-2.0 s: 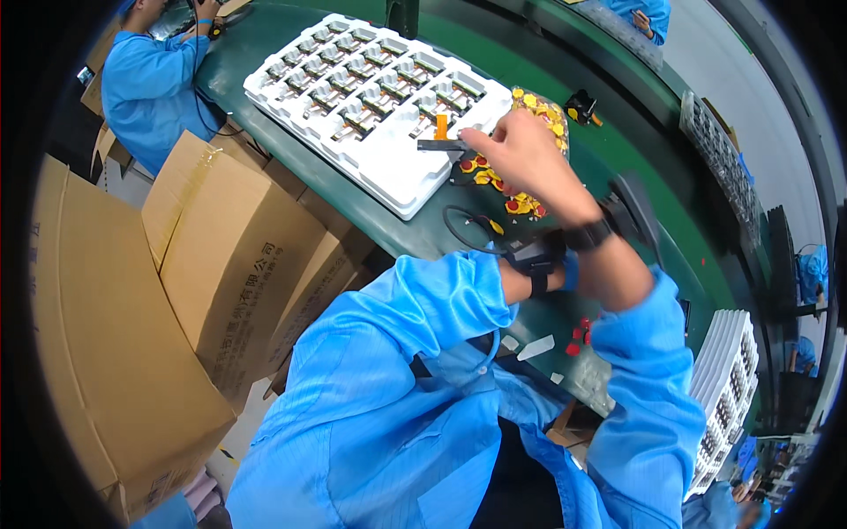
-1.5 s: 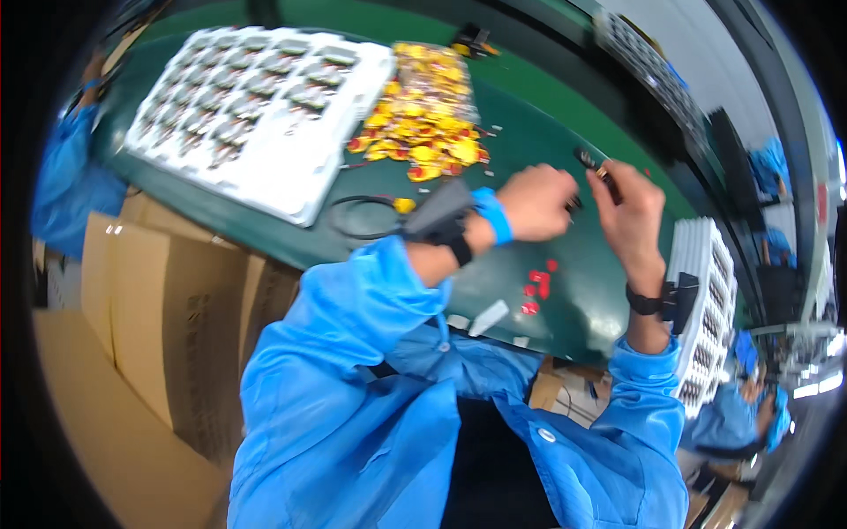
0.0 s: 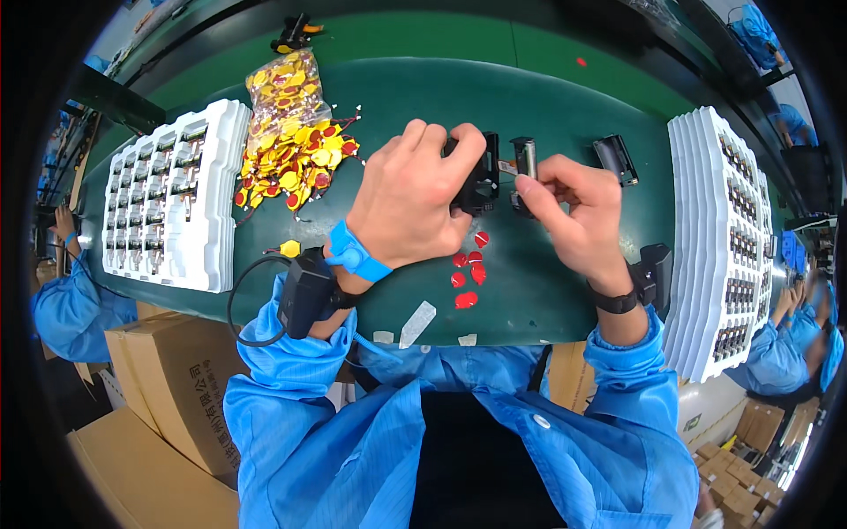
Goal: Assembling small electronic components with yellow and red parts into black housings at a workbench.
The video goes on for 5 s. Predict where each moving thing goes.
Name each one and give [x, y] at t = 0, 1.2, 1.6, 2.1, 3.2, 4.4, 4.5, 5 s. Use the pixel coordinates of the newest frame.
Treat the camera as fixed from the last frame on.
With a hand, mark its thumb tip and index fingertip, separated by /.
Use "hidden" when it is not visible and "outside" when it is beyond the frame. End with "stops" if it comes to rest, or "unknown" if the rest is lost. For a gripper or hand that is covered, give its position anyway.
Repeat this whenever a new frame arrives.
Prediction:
black plastic housing: [478, 172] [509, 184] [480, 194] [485, 211] [551, 40] [531, 29] stops
circuit module with ribbon cable: [523, 169] [512, 164] [499, 172] [500, 185] [569, 43] hidden hidden hidden
black plastic housing: [614, 160] [614, 160] [614, 160] [614, 160] [614, 160] [614, 160] [611, 161] [587, 155]
left hand: [453, 197]/[468, 144] [486, 208]/[486, 141] [480, 178]/[475, 151] [480, 185]/[483, 162] [470, 157]/[463, 123] [431, 167]/[419, 167] [417, 163]/[406, 165] [338, 164]/[326, 151]
right hand: [521, 182]/[534, 194] [509, 174]/[511, 189] [500, 186]/[502, 200] [497, 202]/[509, 212] [566, 40]/[573, 50] [634, 137]/[642, 142] [628, 140]/[638, 145] [599, 131]/[604, 129]

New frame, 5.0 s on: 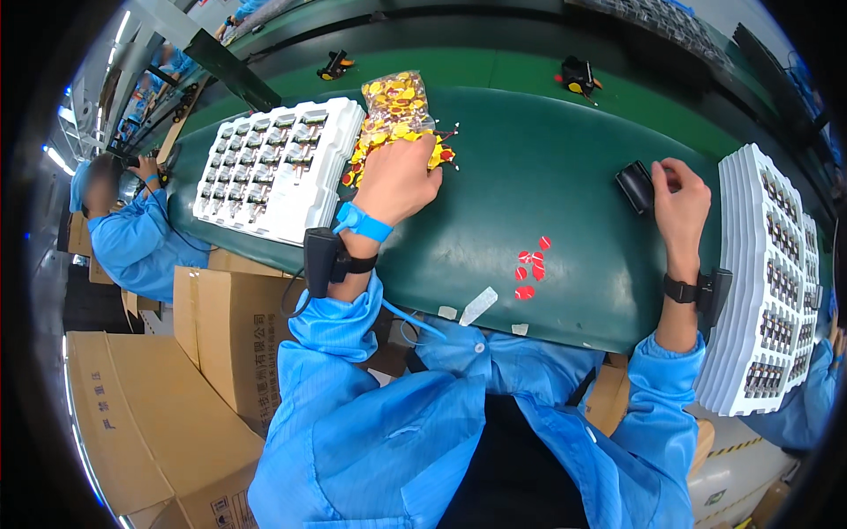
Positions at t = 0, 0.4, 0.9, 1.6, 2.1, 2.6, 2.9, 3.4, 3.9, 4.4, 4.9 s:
black plastic housing: [635, 186] [635, 186] [635, 186] [635, 186] [635, 186] [635, 186] [635, 186] [635, 186] [623, 186] [582, 197] [582, 196]
yellow wired coin battery: hidden hidden hidden [568, 176] [582, 192] [590, 196] [644, 165] [715, 159] [659, 156] [586, 218] [581, 215]
left hand: [437, 168]/[429, 156] [434, 152]/[427, 151] [425, 153]/[421, 140] [563, 193]/[556, 187] [576, 187]/[577, 211] [578, 200]/[581, 221] [559, 208]/[549, 204] [612, 235]/[558, 217] [626, 198]/[612, 201] [582, 225]/[582, 211] [577, 229]/[583, 211]
right hand: [654, 167]/[660, 166] [672, 165]/[672, 163] [597, 196]/[598, 197] [577, 203]/[566, 182] [588, 205]/[591, 191] [603, 197]/[596, 215] [656, 172]/[647, 186] [721, 172]/[708, 168] [667, 163]/[662, 180] [596, 223]/[600, 226] [591, 218]/[598, 229]

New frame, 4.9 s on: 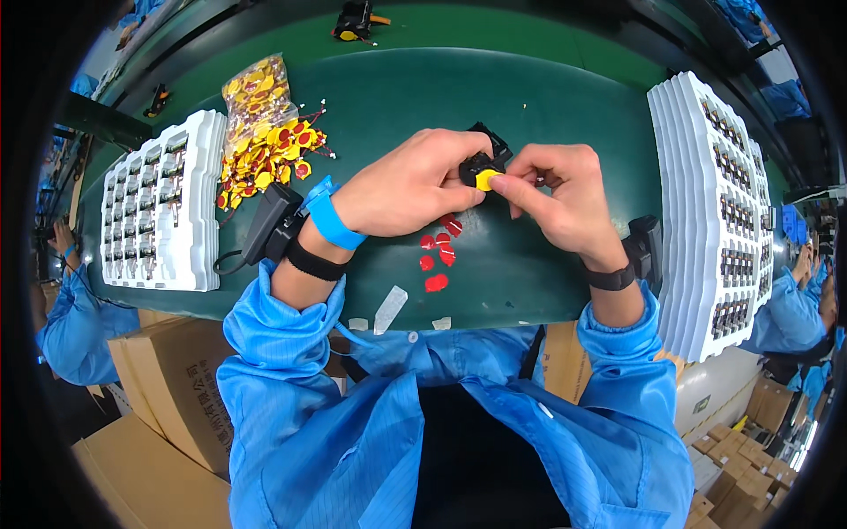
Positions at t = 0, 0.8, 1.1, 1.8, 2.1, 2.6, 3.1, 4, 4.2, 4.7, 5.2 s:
black plastic housing: [483, 156] [500, 159] [507, 141] [476, 147] [470, 149] [458, 153] [443, 159] [458, 160] [463, 162] [466, 167] [452, 170]
yellow wired coin battery: [486, 180] [495, 172] [455, 199] [427, 204] hidden hidden hidden hidden hidden hidden hidden
circuit module with ribbon cable: hidden hidden [183, 179] [183, 179] [190, 179] [153, 183] [528, 125] [491, 148] [494, 147] [488, 151] [483, 157]
left hand: [483, 198]/[486, 174] [498, 168]/[498, 174] [509, 161]/[513, 157] [503, 170]/[484, 125] [519, 154]/[513, 123] [498, 205]/[500, 160] [454, 192]/[462, 118] [453, 198]/[459, 120] [457, 201]/[462, 121] [457, 205]/[469, 125] [463, 167]/[463, 131]
right hand: [499, 181]/[509, 191] [501, 176]/[508, 128] [522, 168]/[533, 117] [225, 138]/[231, 122] [198, 186]/[198, 168] [157, 197]/[168, 186] [525, 130]/[531, 144] [492, 148]/[503, 173] [493, 147]/[501, 175] [477, 163]/[494, 180] [482, 170]/[487, 188]

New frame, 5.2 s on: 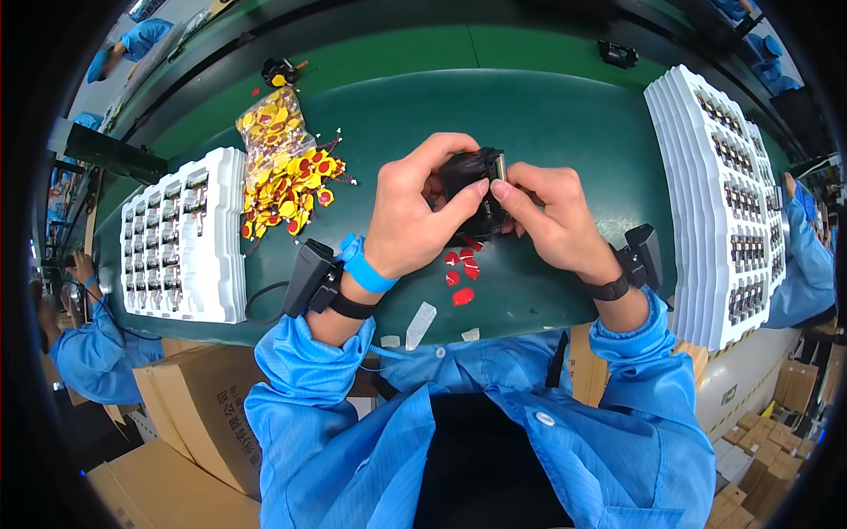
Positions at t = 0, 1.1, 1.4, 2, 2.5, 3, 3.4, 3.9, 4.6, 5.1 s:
black plastic housing: [471, 189] [467, 207] [466, 205] [468, 32] [443, 32] stops
yellow wired coin battery: hidden hidden hidden [469, 50] [441, 45] stops
circuit module with ribbon cable: [498, 173] [494, 191] [485, 180] [498, 32] hidden hidden hidden hidden hidden hidden
left hand: [480, 185]/[476, 151] [477, 202]/[472, 182] [489, 187]/[477, 175] [443, 150]/[432, 134] [447, 151]/[441, 149] [332, 167]/[317, 169] [326, 139]/[316, 140] [486, 170]/[488, 147] [489, 168]/[495, 172] [475, 169]/[475, 168]
right hand: [498, 186]/[503, 202] [497, 206]/[509, 211] [494, 201]/[506, 206] [501, 32]/[506, 40] [499, 26]/[514, 46] [493, 152]/[505, 156] [493, 155]/[504, 160] [503, 145]/[499, 176] [505, 144]/[501, 174] [505, 136]/[511, 174]

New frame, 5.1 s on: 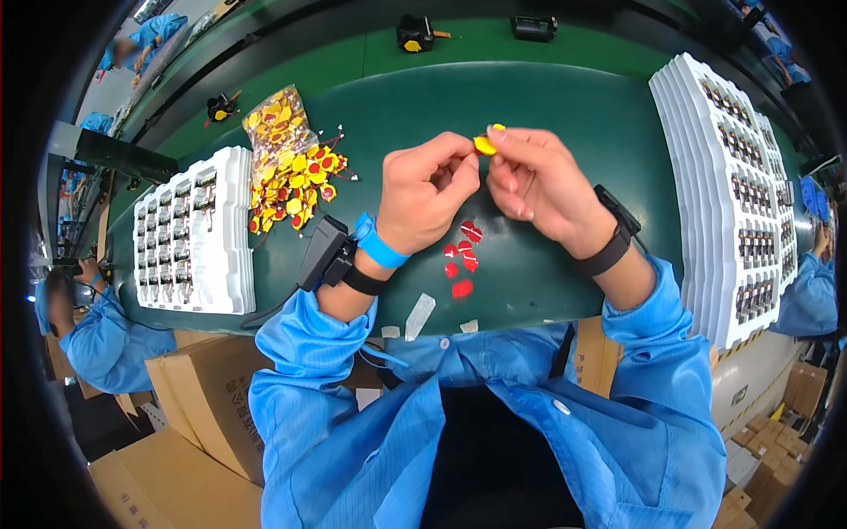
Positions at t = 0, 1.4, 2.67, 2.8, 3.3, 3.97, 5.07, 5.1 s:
black plastic housing: [533, 28] [523, 69] [495, 159] [508, 164] [508, 131] [540, 209] [484, 200] [483, 200]
yellow wired coin battery: [484, 145] [554, 70] [451, 182] [440, 193] [464, 134] hidden hidden hidden
circuit module with ribbon cable: hidden hidden hidden hidden hidden [745, 252] [539, 185] [538, 185]
left hand: [473, 162]/[473, 161] [509, 77]/[491, 89] [443, 186]/[448, 152] [427, 182]/[437, 145] [443, 134]/[453, 103] [485, 232]/[498, 159] stops
right hand: [501, 128]/[507, 166] [562, 73]/[555, 91] [466, 192]/[456, 142] [461, 198]/[465, 153] [487, 138]/[489, 92] [742, 252]/[748, 256] [538, 202]/[554, 209] [534, 202]/[553, 211]

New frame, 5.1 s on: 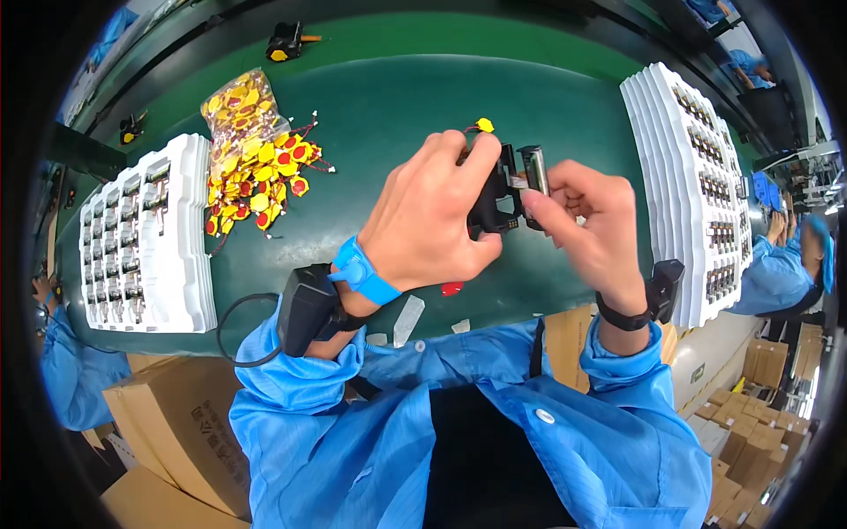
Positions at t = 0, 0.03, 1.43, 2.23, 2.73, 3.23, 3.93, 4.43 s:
black plastic housing: [495, 192] [495, 192] [482, 178] [468, 181] [470, 190] [461, 190] [491, 22] [462, 20]
yellow wired coin battery: hidden hidden hidden hidden hidden hidden [493, 41] [464, 31]
circuit module with ribbon cable: [533, 179] [530, 178] [511, 160] [503, 168] [497, 183] [484, 167] [506, 18] hidden
left hand: [480, 225]/[489, 145] [481, 225]/[490, 145] [476, 211]/[477, 133] [478, 178]/[476, 146] [475, 199]/[478, 170] [496, 176]/[474, 174] [438, 119]/[425, 123] [439, 125]/[431, 126]
right hand: [533, 195]/[547, 202] [527, 195]/[545, 204] [499, 179]/[522, 195] [494, 183]/[517, 199] [492, 200]/[505, 209] [480, 198]/[492, 200] [504, 14]/[519, 27] [472, 6]/[487, 23]

